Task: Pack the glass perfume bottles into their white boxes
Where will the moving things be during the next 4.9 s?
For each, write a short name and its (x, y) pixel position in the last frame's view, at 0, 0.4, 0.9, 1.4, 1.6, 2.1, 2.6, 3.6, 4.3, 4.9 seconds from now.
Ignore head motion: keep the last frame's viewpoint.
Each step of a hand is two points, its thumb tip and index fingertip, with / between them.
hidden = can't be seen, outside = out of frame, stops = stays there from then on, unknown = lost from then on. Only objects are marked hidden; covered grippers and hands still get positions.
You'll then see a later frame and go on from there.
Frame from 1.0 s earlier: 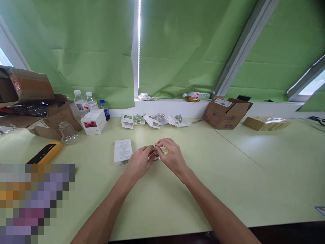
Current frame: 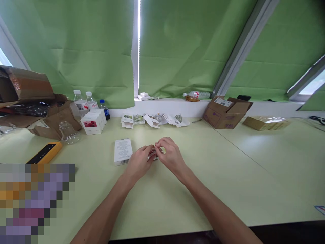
gold perfume cap: (166, 150) (166, 150) (166, 150) (166, 150) (166, 150) (166, 150) (166, 150) (166, 150) (167, 147) (160, 141)
right hand: (158, 146)/(158, 152) (158, 146)/(158, 151) (159, 147)/(158, 151) (158, 146)/(158, 150) (158, 147)/(158, 150) (158, 146)/(157, 148) (158, 146)/(157, 148) (168, 145)/(167, 141) (168, 147)/(166, 147) (164, 141)/(161, 136)

